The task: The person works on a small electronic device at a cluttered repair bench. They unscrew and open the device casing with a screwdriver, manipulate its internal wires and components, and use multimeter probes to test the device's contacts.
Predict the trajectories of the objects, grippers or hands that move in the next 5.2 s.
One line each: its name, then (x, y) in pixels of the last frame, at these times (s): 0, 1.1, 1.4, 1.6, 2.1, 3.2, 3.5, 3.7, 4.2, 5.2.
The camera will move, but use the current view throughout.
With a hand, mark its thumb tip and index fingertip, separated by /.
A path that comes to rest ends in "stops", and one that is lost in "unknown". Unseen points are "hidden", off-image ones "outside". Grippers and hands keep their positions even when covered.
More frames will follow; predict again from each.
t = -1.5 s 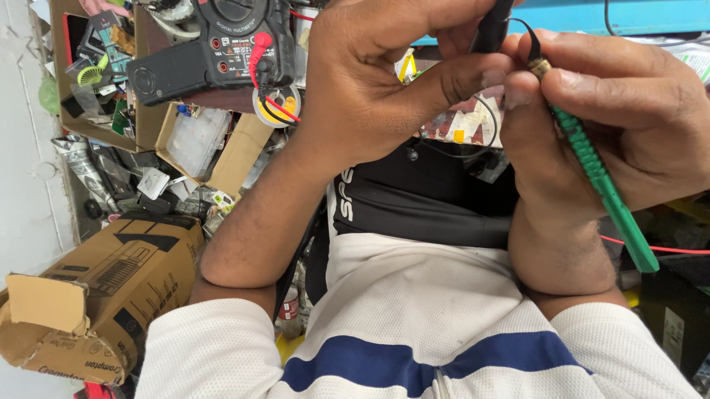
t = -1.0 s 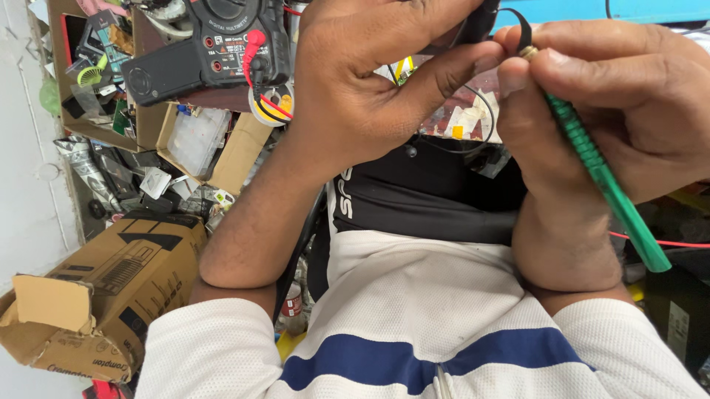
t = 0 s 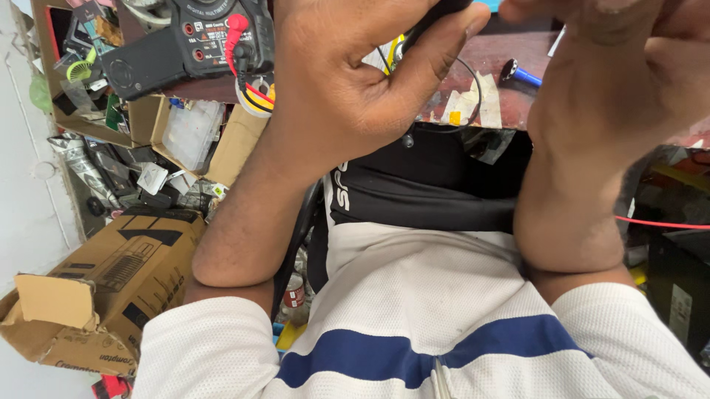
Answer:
black neckband earphone module with battery: (438, 16) (446, 17) (461, 5) (461, 4) (456, 9) (442, 34) (463, 28) (495, 10) (492, 19) (489, 27)
left hand: (463, 22)/(458, 16) (445, 44)/outside (452, 44)/outside (452, 37)/outside (454, 45)/outside outside/(446, 6) outside (478, 5)/outside outside outside
right hand: outside outside outside outside outside/(519, 0) outside unknown

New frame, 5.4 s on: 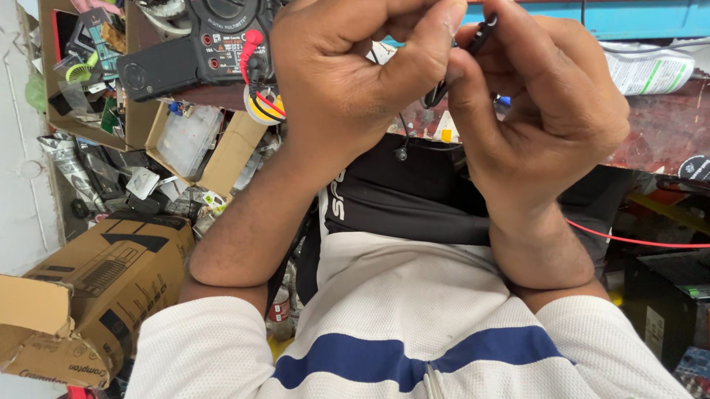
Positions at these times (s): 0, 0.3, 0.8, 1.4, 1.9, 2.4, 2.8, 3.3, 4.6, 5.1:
black neckband earphone module with battery: (466, 53) (448, 64) (422, 83) (408, 95) (420, 85) (441, 95) (451, 93) (460, 74) (478, 63) (475, 70)
black plastic casing cover: (477, 42) (465, 51) (418, 144) (509, 73) (542, 68) hidden hidden hidden hidden hidden
left hand: (448, 9)/outside (438, 4)/(437, 5) (423, 6)/(420, 25) (414, 1)/(419, 28) (415, 10)/(420, 32) (424, 16)/(438, 42) (420, 25)/(444, 46) (420, 12)/(446, 30) (449, 60)/(446, 15) (454, 64)/(444, 50)
right hand: (463, 57)/(493, 17) (453, 56)/(487, 17) (405, 133)/(433, 126) (530, 87)/(557, 26) (619, 36)/(575, 34) (679, 15)/(677, 9) (654, 26)/(655, 18) (450, 132)/(483, 104) (466, 110)/(486, 96) (471, 113)/(474, 90)

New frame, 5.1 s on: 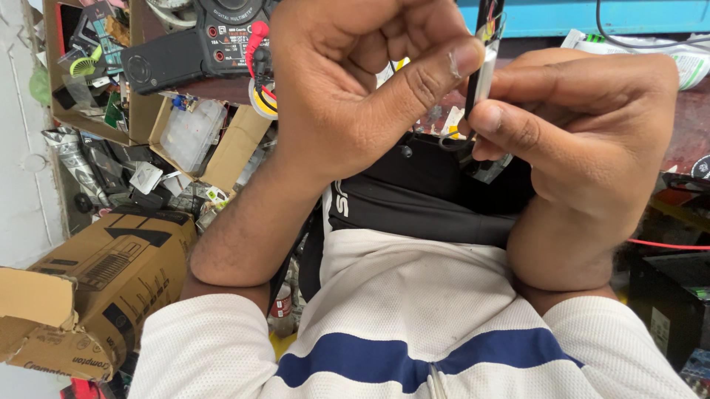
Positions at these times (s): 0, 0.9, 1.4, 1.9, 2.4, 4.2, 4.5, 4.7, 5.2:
left hand: (464, 54)/(453, 40) (474, 61)/(464, 23) (473, 57)/(480, 5) (457, 51)/(464, 32) (450, 51)/(445, 55) unknown
right hand: (480, 106)/(484, 82) (515, 55)/(517, 50) (547, 31)/(527, 47) (544, 28)/(505, 48) (517, 27)/(490, 55) outside outside outside/(608, 363) (505, 244)/(510, 176)

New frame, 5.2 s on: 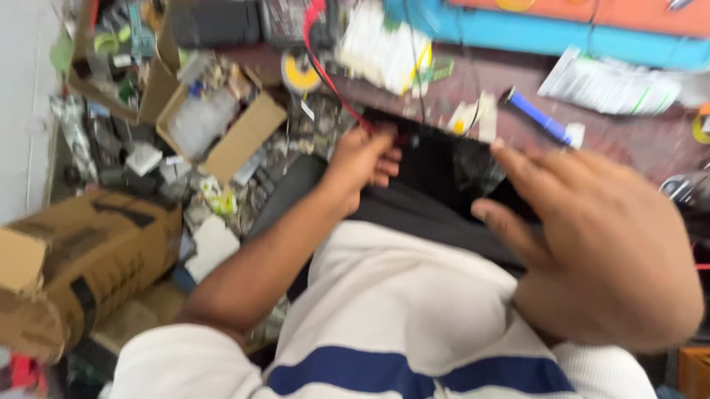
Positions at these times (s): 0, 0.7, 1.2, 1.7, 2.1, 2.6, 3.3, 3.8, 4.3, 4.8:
grey multimeter probe with red lead: hidden (491, 204) (390, 221) (425, 197) (398, 205) (374, 220) (370, 244) (224, 121) outside (315, 37)
grey multimeter probe with black lead: hidden hidden hidden hidden (438, 177) hidden hidden (671, 171) outside outside
left hand: (388, 130)/(392, 140) (344, 167)/(402, 164) (425, 205)/(435, 205) (265, 161)/(331, 176) (409, 224)/(428, 194) (413, 220)/(412, 195) (359, 233)/(372, 230) (219, 103)/(242, 30) outside (400, 12)/outside
right hand: (486, 214)/(498, 149) (460, 199)/(486, 204) (390, 279)/(388, 231) (413, 192)/(436, 203) (391, 281)/(423, 272) (408, 223)/(408, 175) outside/(658, 122) (690, 165)/(661, 122) outside outside

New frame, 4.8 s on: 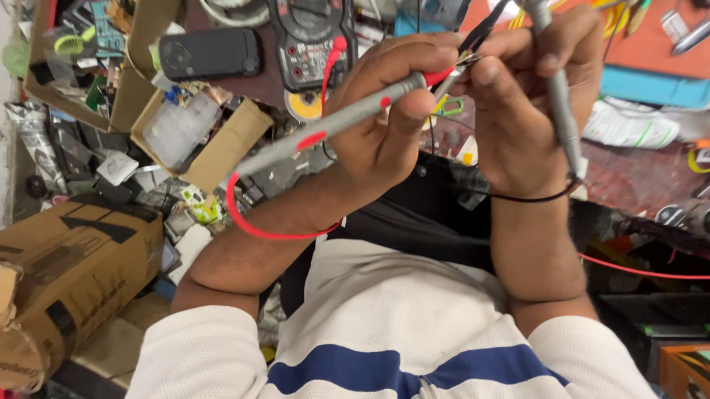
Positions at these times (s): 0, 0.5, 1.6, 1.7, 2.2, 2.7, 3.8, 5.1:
black neckband earphone module with battery: (464, 58) (479, 95) (471, 112) (471, 113) (472, 108) (477, 103) (517, 91) (517, 92)
grey multimeter probe with red lead: (338, 122) (373, 203) (379, 230) (381, 232) (369, 207) (367, 202) (388, 208) (397, 210)
grey multimeter probe with black lead: (556, 83) (569, 107) (587, 135) (588, 138) (591, 131) hidden (603, 202) (598, 200)
left hand: (424, 111)/(438, 63) (462, 177)/(466, 104) (464, 215)/(466, 128) (467, 212)/(469, 128) (465, 181)/(468, 117) (462, 180)/(467, 117) (484, 186)/(490, 110) (499, 180)/(500, 109)
right hand: (489, 64)/(549, 56) (504, 91)/(561, 77) (517, 108)/(564, 93) (518, 109)/(565, 94) (522, 104)/(570, 94) (580, 110)/(584, 100) (573, 148)/(569, 122) (559, 133)/(597, 147)

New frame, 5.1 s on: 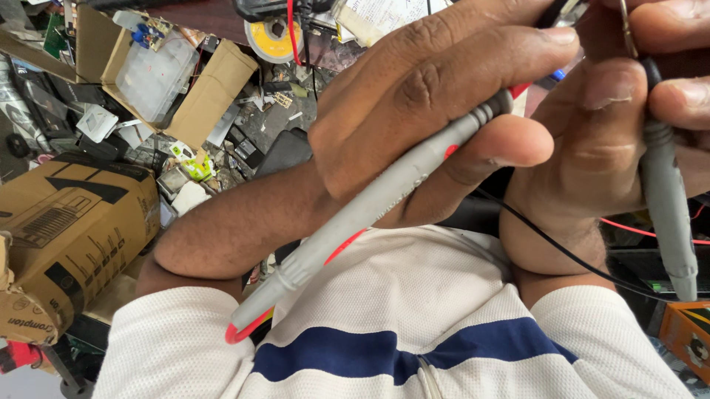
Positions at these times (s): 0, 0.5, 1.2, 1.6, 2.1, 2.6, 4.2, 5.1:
black neckband earphone module with battery: (560, 13) (563, 10) (565, 7) (562, 10) (568, 7) (567, 9) (574, 38) (576, 35)
grey multimeter probe with red lead: (383, 194) (385, 194) (379, 199) (380, 200) (389, 201) (389, 204) (354, 206) (367, 200)
grey multimeter probe with black lead: (662, 172) (668, 165) (669, 165) (666, 168) (673, 167) (672, 169) (679, 174) (662, 219)
left hand: (534, 153)/(545, 36) (538, 161)/(540, 30) (530, 174)/(539, 33) (534, 172)/(539, 38) (540, 175)/(545, 36) (541, 180)/(545, 41) (484, 197)/(519, 55) (480, 163)/(505, 34)
right hand: (617, 75)/(675, 96) (630, 74)/(669, 91) (631, 77)/(669, 94) (628, 83)/(665, 95) (627, 80)/(657, 93) (632, 83)/(647, 84) (638, 83)/(684, 96) (550, 106)/(653, 111)

